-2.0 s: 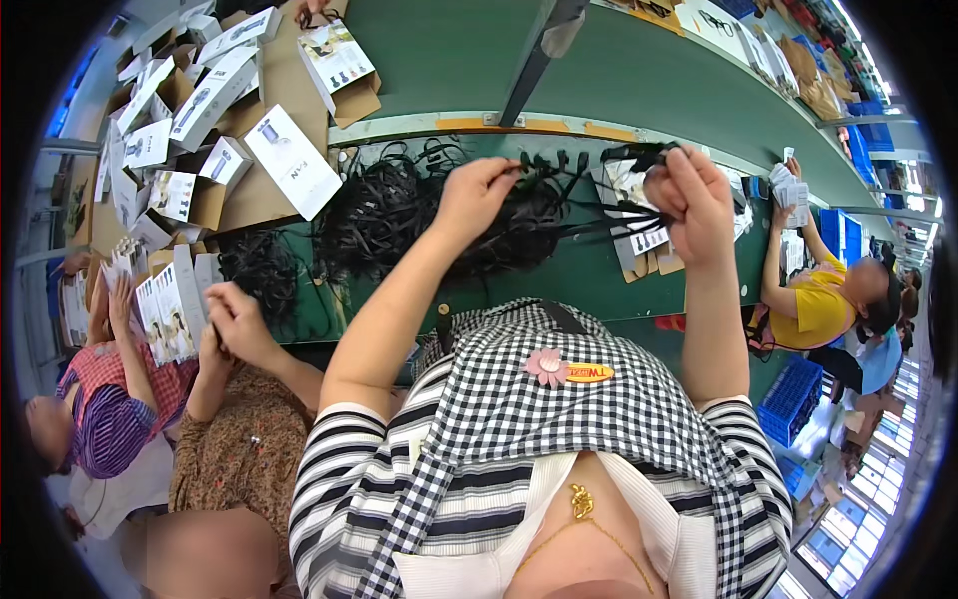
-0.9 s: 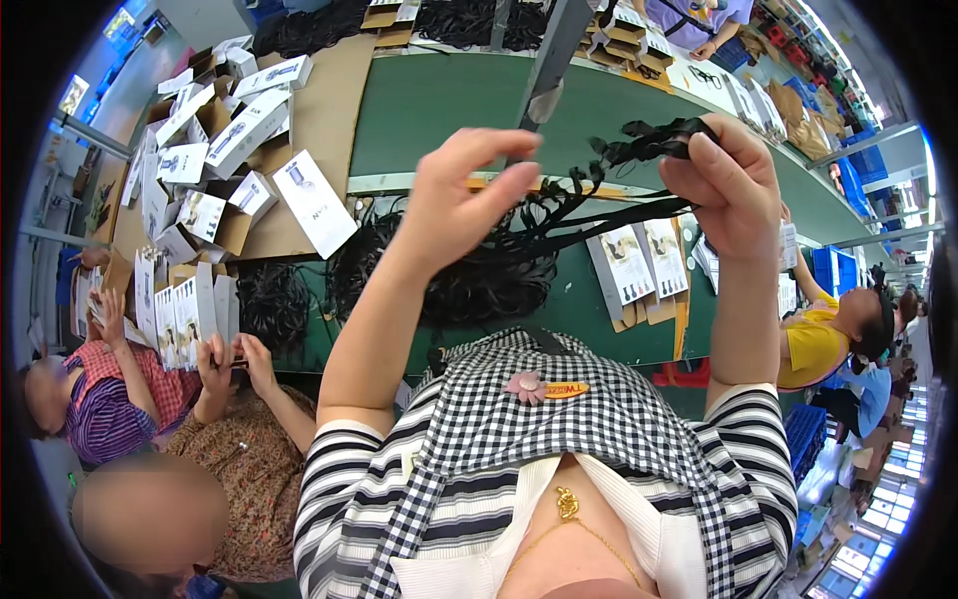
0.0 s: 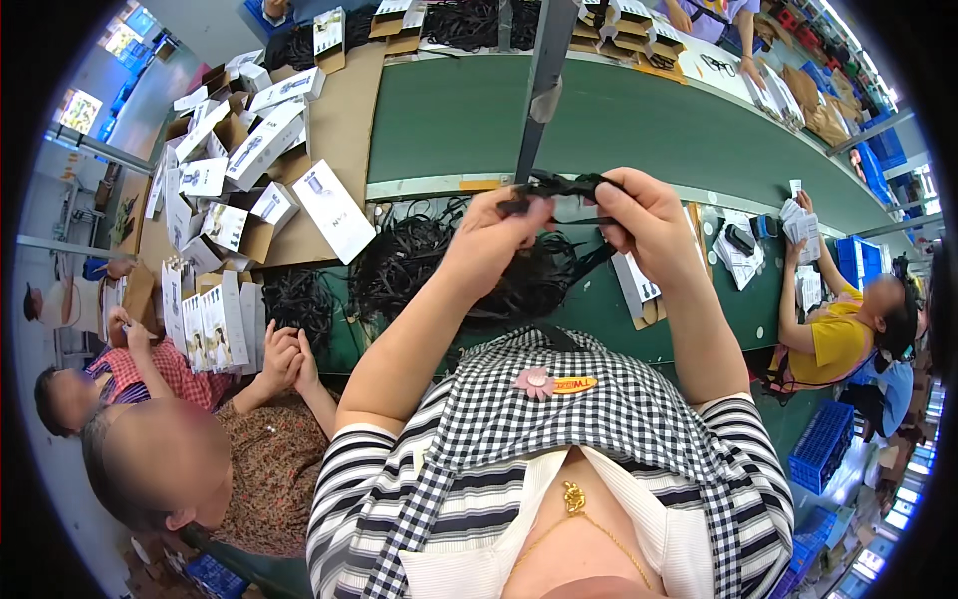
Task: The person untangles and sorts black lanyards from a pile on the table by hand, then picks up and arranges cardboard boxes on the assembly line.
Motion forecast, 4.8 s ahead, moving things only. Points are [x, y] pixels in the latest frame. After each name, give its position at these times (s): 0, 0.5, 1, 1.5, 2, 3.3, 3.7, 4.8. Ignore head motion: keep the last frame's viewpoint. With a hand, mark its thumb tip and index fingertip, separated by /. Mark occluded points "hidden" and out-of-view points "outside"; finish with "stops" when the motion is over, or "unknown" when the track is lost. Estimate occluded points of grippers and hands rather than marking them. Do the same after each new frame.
tangled bunch of black lanyards: [557, 210] [540, 233] [553, 234] [553, 245] [532, 247] [508, 268] [504, 265] [458, 258]
left hand: [544, 195]/[555, 214] [509, 188]/[512, 209] [530, 203]/[548, 224] [529, 217]/[527, 222] [491, 208]/[497, 222] [490, 235]/[479, 246] [504, 233]/[492, 225] [436, 176]/[450, 172]
right hand: [604, 188]/[589, 191] [570, 223]/[565, 225] [572, 218]/[574, 209] [601, 194]/[599, 211] [602, 188]/[589, 199] [513, 203]/[514, 198] [506, 198]/[507, 175] [452, 230]/[452, 231]

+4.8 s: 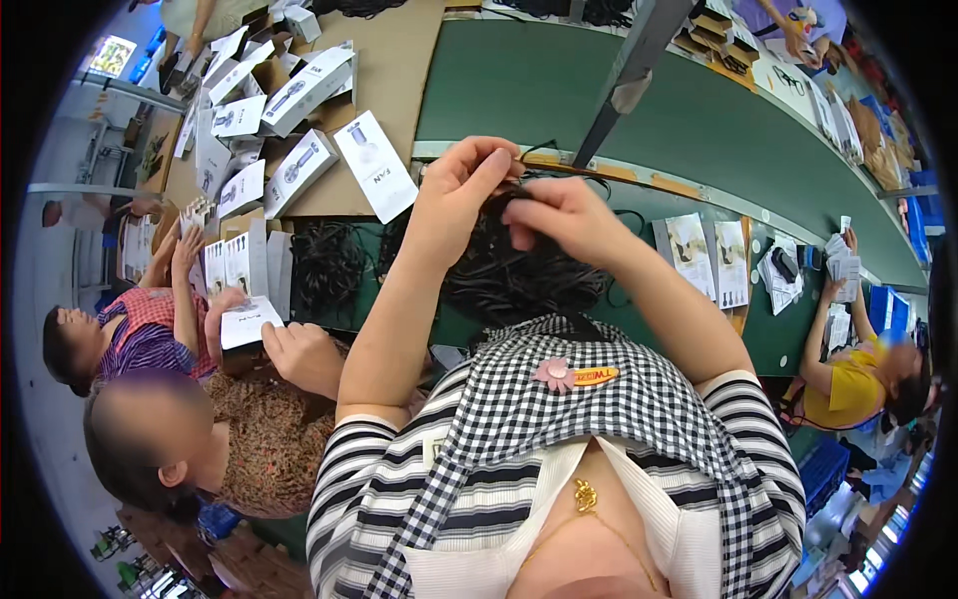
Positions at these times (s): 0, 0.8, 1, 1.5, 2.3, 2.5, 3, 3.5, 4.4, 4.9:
tangled bunch of black lanyards: [512, 247] [534, 237] [529, 255] [532, 242] [532, 241] [526, 254] [515, 246] [530, 247] [526, 232] [526, 249]
left hand: [501, 155]/[515, 151] [495, 195]/[500, 202] [420, 210]/[419, 224] [522, 196]/[537, 214] [452, 179]/[468, 190] [492, 189]/[517, 190] [477, 188]/[496, 176] [505, 233]/[507, 260] [534, 230]/[524, 222] [445, 223]/[436, 266]
right hand: [510, 217]/[508, 215] [611, 153]/[606, 180] [685, 162]/[683, 193] [549, 210]/[546, 230] [633, 153]/[625, 177] [545, 190]/[533, 200] [528, 221]/[539, 230] [569, 200]/[581, 222] [546, 213]/[523, 245] [582, 223]/[586, 232]

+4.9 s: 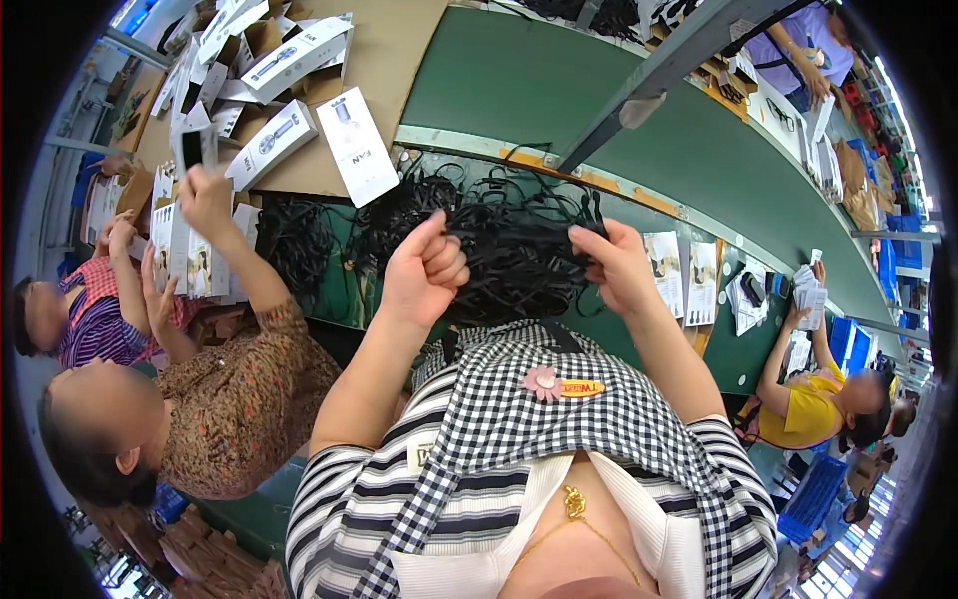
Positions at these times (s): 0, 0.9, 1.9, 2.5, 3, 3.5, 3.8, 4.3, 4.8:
tangled bunch of black lanyards: [516, 252] [526, 247] [518, 253] [492, 241] [470, 259] [472, 250] [481, 258] [475, 256] [473, 249]
left hand: [434, 214]/[419, 259] [509, 221]/[518, 233] [342, 259]/[356, 298] [556, 269]/[548, 287] [418, 276]/[406, 264] [408, 283]/[408, 273] [438, 296]/[421, 283] [437, 264]/[431, 259] [436, 265]/[440, 266]
right hand: [576, 231]/[578, 241] [565, 220]/[561, 231] [681, 225]/[684, 241] [661, 179]/[659, 190] [460, 260]/[452, 234] [531, 202]/[517, 183] [532, 246]/[517, 208] [494, 224]/[490, 217] [483, 221]/[485, 223]

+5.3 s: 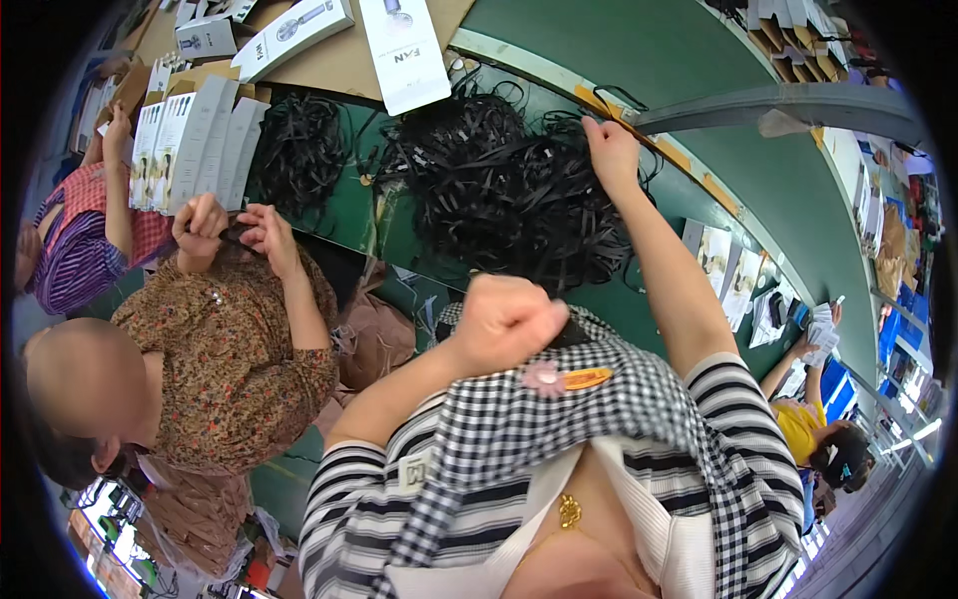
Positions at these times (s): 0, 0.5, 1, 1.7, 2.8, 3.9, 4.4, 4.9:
tangled bunch of black lanyards: [524, 195] [517, 187] [527, 208] [554, 231] [578, 219] [585, 267] [581, 260] [593, 247]
left hand: [545, 285]/[523, 306] [525, 234]/[540, 227] [520, 213]/[531, 231] [519, 218]/[533, 230] [545, 216]/[531, 248] [498, 342]/[464, 371] [497, 319]/[478, 342] [515, 265]/[478, 301]
right hand: [577, 117]/[586, 134] [542, 165]/[516, 196] [535, 211]/[538, 213] [608, 196]/[607, 238] [572, 250]/[580, 250] [618, 362]/[618, 369] [632, 318]/[635, 335] [648, 290]/[665, 310]

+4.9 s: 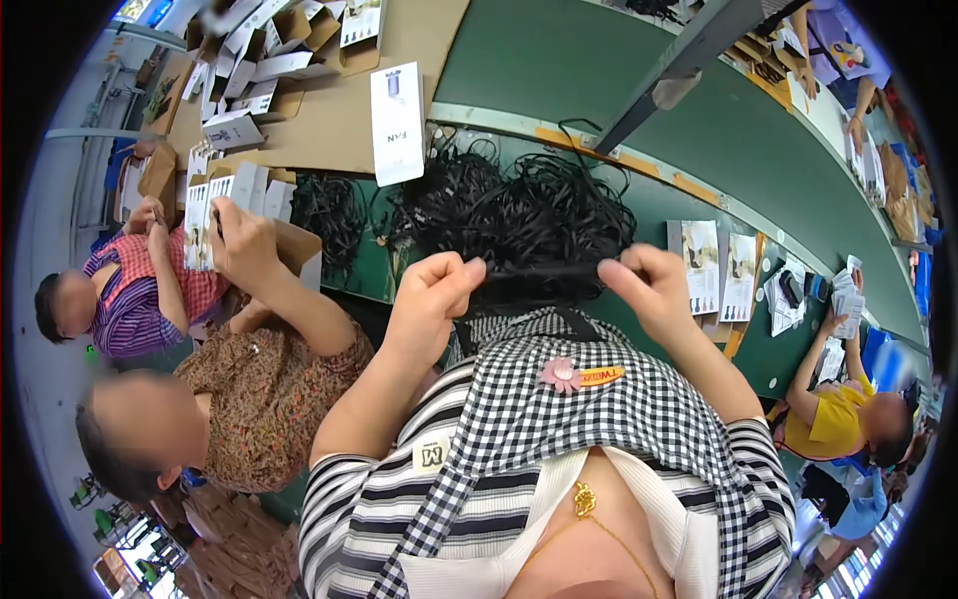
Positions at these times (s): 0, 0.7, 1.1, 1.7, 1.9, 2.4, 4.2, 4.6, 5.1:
tangled bunch of black lanyards: [539, 240] [545, 239] [536, 224] [524, 242] [536, 234] [539, 232] [505, 229] stops
single black lanyard: hidden hidden hidden hidden hidden [537, 197] [794, 287] [633, 220] [728, 258]
left hand: [475, 263]/[451, 296] [477, 266]/[492, 276] [467, 243]/[501, 245] [408, 209]/[423, 215] [444, 201]/[452, 213] [530, 203]/[545, 203] [713, 280]/[697, 281] [599, 177]/[579, 160] [642, 263]/[632, 278]
right hand: [603, 269]/[630, 287] [667, 214]/[656, 238] [483, 284]/[479, 269] [567, 180]/[566, 176] [589, 161]/[576, 164] [539, 215]/[540, 205] [906, 320]/[911, 296] [691, 286]/[679, 279] [821, 281]/[814, 265]

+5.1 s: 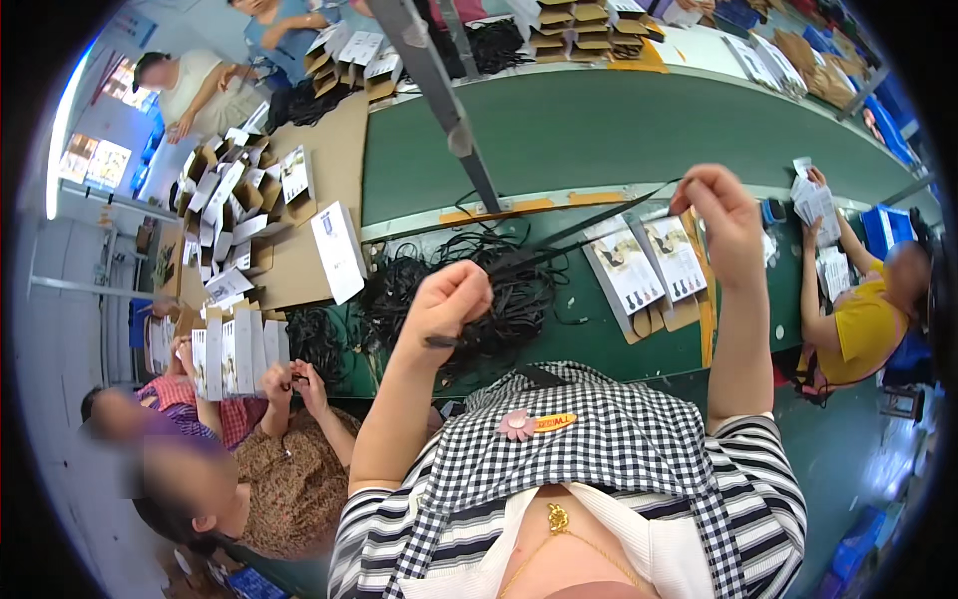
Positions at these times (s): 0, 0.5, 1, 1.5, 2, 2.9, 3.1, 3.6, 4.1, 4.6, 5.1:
single black lanyard: [554, 240] [552, 267] [581, 312] [410, 383] [405, 405] [494, 313] [553, 314] hidden hidden hidden hidden
open white printed cardboard box: [296, 178] [296, 178] [296, 178] [296, 178] [288, 185] [469, 240] [540, 245] [574, 225] [581, 181] [650, 243] [638, 242]
left hand: [483, 284]/[484, 299] [587, 220]/[579, 239] [568, 312]/[552, 325] [405, 363]/[405, 366] [397, 387]/[408, 394] [484, 249]/[489, 275] [562, 267]/[559, 284] [571, 280]/[569, 281] [487, 333]/[484, 341] [480, 341]/[477, 345] [441, 348]/[440, 356]
right hand: [678, 195]/[667, 187] [550, 333]/[536, 333] [593, 306]/[581, 312] [428, 286]/[431, 289] [318, 207]/[333, 198] [505, 279]/[518, 277] [555, 282]/[567, 282] [589, 250]/[597, 257] [625, 200]/[630, 201] [696, 269]/[698, 264] [681, 253]/[689, 232]

